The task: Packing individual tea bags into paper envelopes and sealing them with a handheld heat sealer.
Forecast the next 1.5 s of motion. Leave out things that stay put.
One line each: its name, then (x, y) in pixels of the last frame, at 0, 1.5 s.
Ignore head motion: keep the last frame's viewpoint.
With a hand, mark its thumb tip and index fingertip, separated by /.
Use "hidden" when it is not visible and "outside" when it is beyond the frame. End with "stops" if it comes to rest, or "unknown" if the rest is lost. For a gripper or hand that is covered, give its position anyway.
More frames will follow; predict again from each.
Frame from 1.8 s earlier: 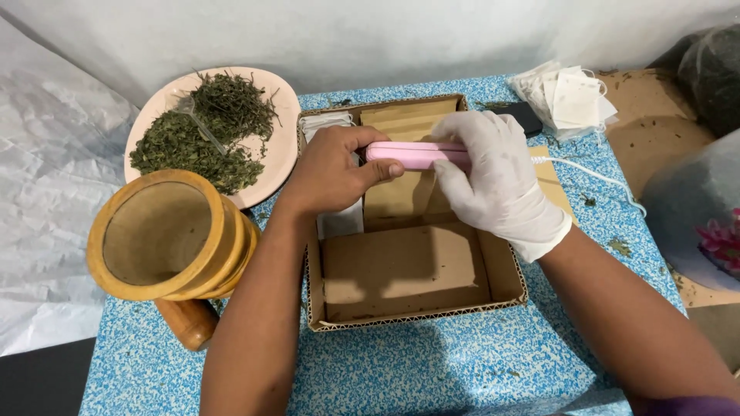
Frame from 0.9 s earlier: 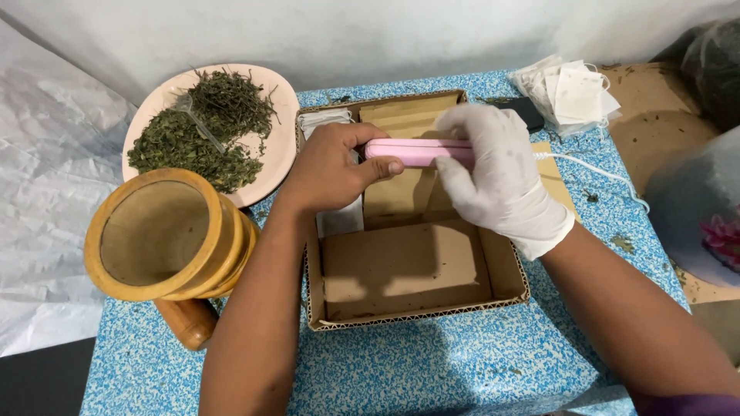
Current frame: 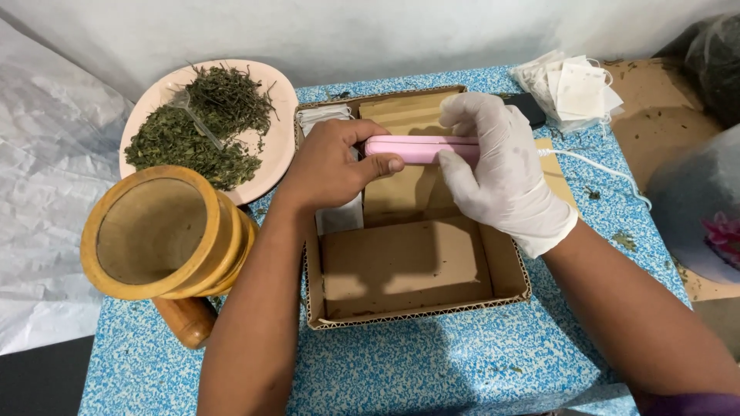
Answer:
pink handheld heat sealer: (427, 149) (460, 137)
brown paper envelope: (395, 190) (420, 187)
left hand: (404, 159)/(394, 149) (410, 141)/(413, 82)
right hand: (440, 154)/(443, 118) (463, 159)/(461, 104)

